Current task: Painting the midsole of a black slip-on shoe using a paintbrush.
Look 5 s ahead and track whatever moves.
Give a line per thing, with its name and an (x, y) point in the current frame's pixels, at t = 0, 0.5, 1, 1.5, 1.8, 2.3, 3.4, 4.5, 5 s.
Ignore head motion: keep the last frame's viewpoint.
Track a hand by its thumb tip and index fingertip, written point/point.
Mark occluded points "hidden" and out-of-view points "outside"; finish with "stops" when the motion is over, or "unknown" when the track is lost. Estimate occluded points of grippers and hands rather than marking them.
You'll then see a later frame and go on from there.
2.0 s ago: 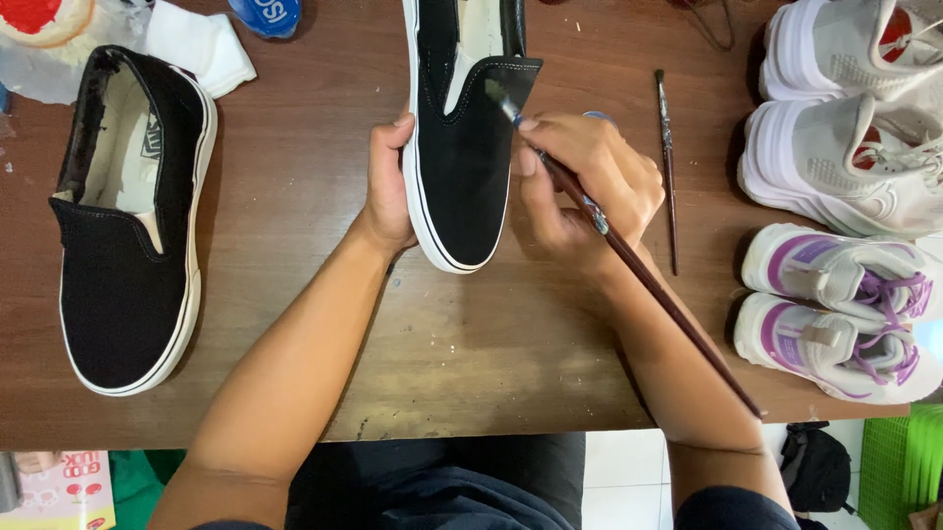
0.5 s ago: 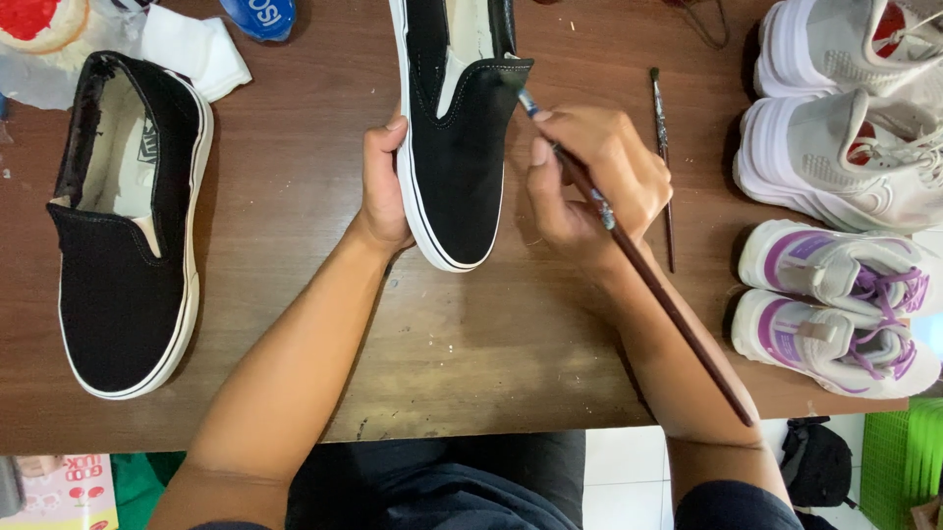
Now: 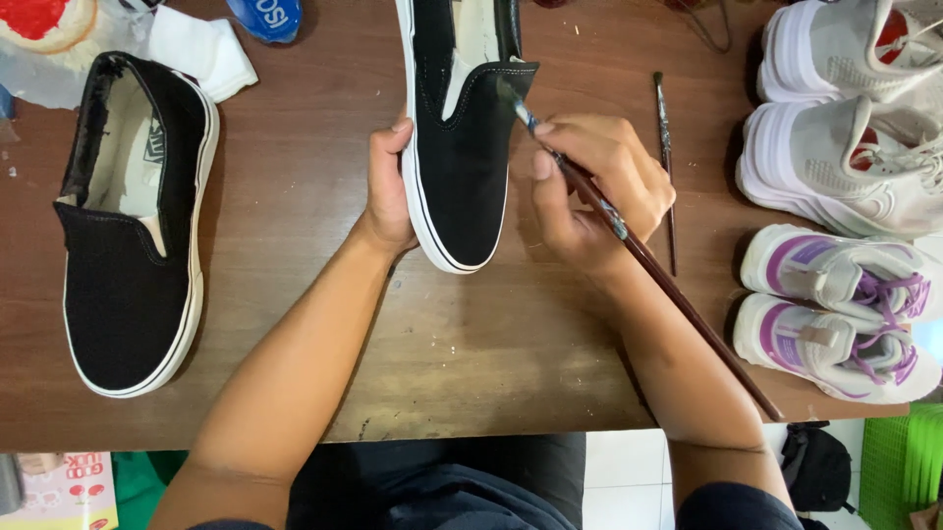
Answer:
large brown-handled paintbrush: (638, 250) (662, 267) (639, 256) (763, 252) (722, 164) (761, 138) (749, 126) (750, 154) (639, 275)
left hand: (410, 122)/(449, 92) (408, 118)/(451, 85) (410, 120)/(454, 87) (412, 120)/(457, 95) (418, 123)/(470, 116) (429, 121)/(512, 113) (421, 122)/(495, 116) (422, 124)/(495, 112) (420, 118)/(451, 82)
right hand: (539, 147)/(538, 137) (504, 175)/(501, 178) (520, 151)/(519, 145) (693, 148)/(705, 132) (678, 134)/(672, 125) (650, 135)/(641, 141) (639, 136)/(629, 140) (653, 133)/(642, 133) (574, 193)/(576, 175)

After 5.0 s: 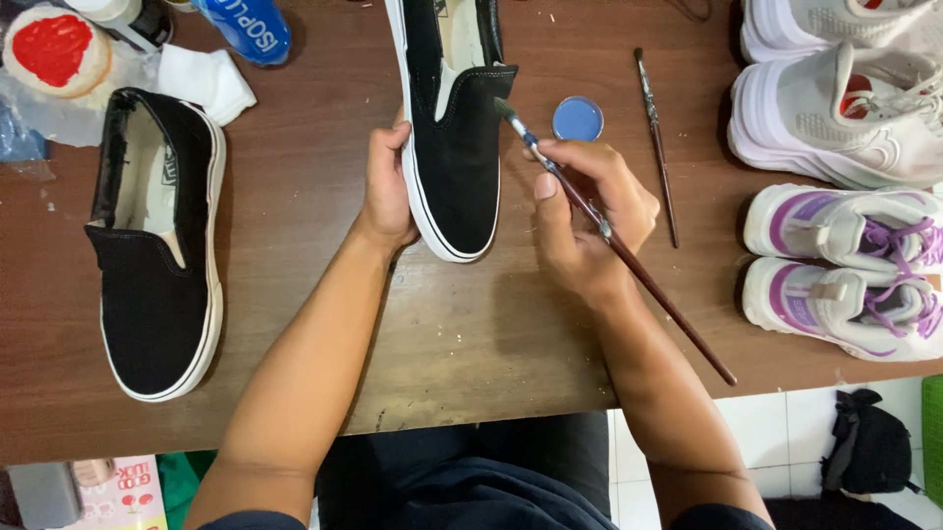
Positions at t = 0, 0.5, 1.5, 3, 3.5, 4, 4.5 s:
right hand: (541, 167)/(543, 151) (554, 156)/(548, 144) (547, 159)/(541, 150) (522, 171)/(517, 162) (525, 170)/(518, 158) (534, 166)/(528, 153) (537, 166)/(530, 155)

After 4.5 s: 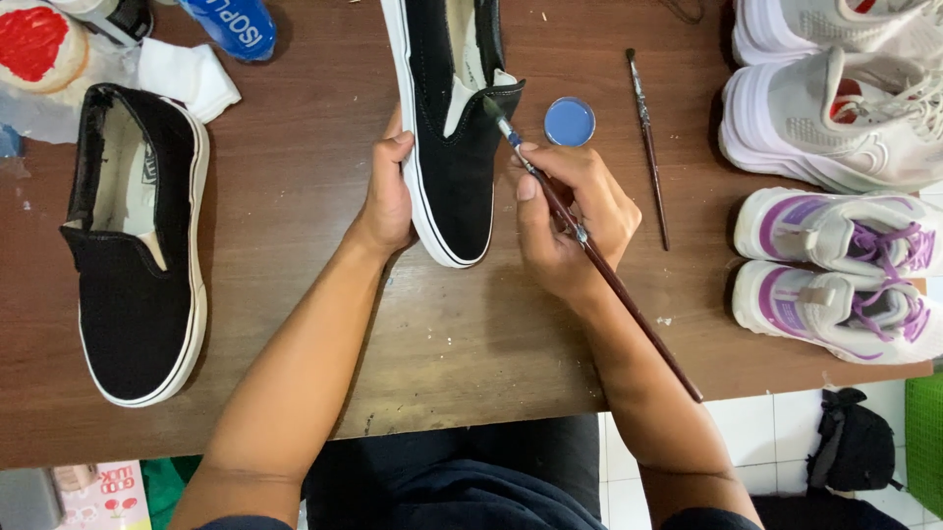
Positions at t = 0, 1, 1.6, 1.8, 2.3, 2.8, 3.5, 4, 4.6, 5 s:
large brown-handled paintbrush: (589, 249) (608, 268) (608, 269) (601, 261) (601, 256) (605, 255) (610, 246) (648, 205) (712, 96) (687, 93)
left hand: (409, 125)/(430, 70) (408, 126)/(428, 70) (408, 126)/(427, 74) (409, 125)/(432, 74) (410, 127)/(431, 74) (404, 128)/(429, 80) (408, 127)/(429, 76) (401, 126)/(430, 84) (402, 126)/(439, 93) (403, 117)/(451, 93)
right hand: (529, 170)/(522, 158) (520, 186)/(514, 181) (518, 193)/(509, 185) (515, 189)/(507, 181) (528, 181)/(519, 169) (538, 174)/(529, 160) (550, 158)/(542, 147) (612, 128)/(610, 107) (631, 105)/(620, 111) (618, 108)/(607, 114)

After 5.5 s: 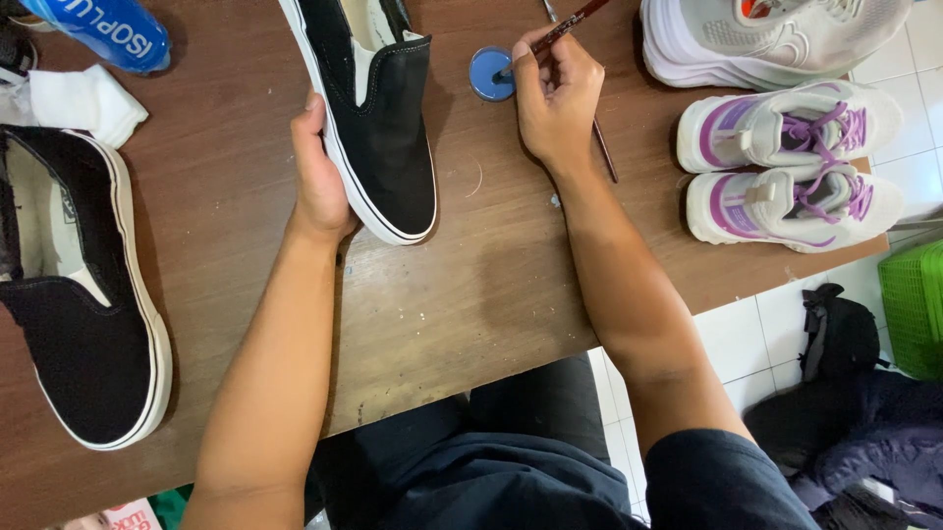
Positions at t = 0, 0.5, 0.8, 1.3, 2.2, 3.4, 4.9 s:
large brown-handled paintbrush: (581, 15) (581, 12) (603, 9) (565, 172) (523, 194) (522, 190) (529, 206)
left hand: (313, 98)/(356, 63) (313, 98)/(356, 64) (312, 95)/(359, 70) (300, 97)/(363, 91) (302, 94)/(370, 91) stops
right hand: (525, 51)/(516, 62) (525, 47)/(517, 60) (535, 40)/(525, 53) (465, 117)/(468, 102) (438, 144)/(434, 121) (437, 138)/(430, 117) (421, 162)/(411, 159)

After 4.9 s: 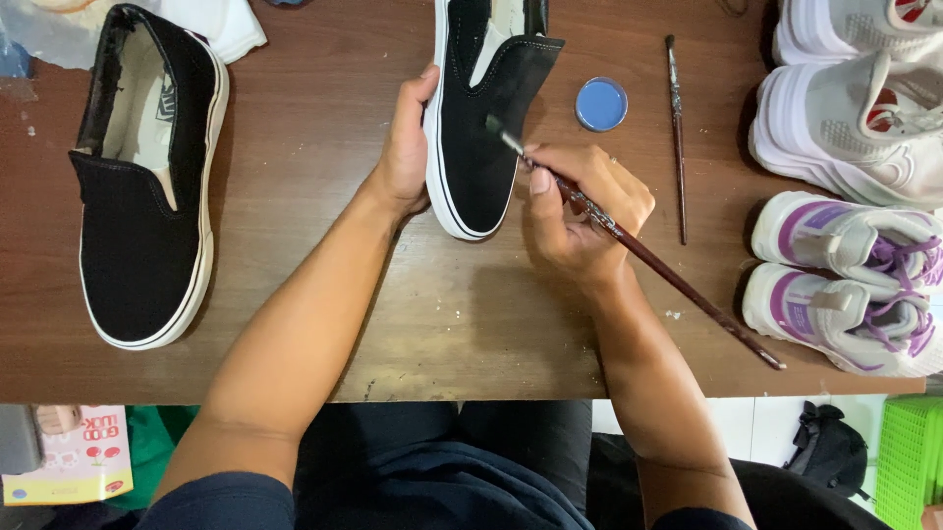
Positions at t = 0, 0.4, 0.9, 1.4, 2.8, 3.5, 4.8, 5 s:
left hand: (432, 69)/(493, 87) (430, 70)/(491, 82) (431, 67)/(494, 91) (430, 68)/(490, 92) (445, 74)/(482, 58) (443, 71)/(477, 49) stops

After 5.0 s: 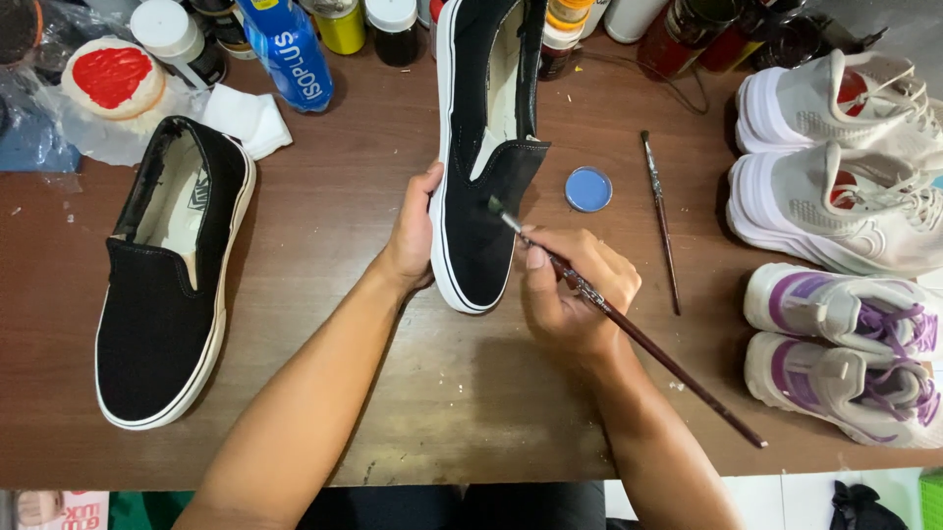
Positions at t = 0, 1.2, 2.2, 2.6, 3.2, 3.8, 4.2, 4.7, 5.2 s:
large brown-handled paintbrush: (625, 322) (627, 322) (630, 324) (621, 320) (631, 318) (624, 307) (634, 303) (631, 309) (695, 269)
right hand: (536, 246)/(527, 242) (528, 251)/(518, 245) (533, 249)/(521, 247) (534, 248)/(525, 239) (553, 240)/(540, 232) (561, 228)/(549, 208) (574, 223)/(562, 202) (574, 228)/(561, 207) (644, 184)/(644, 165)

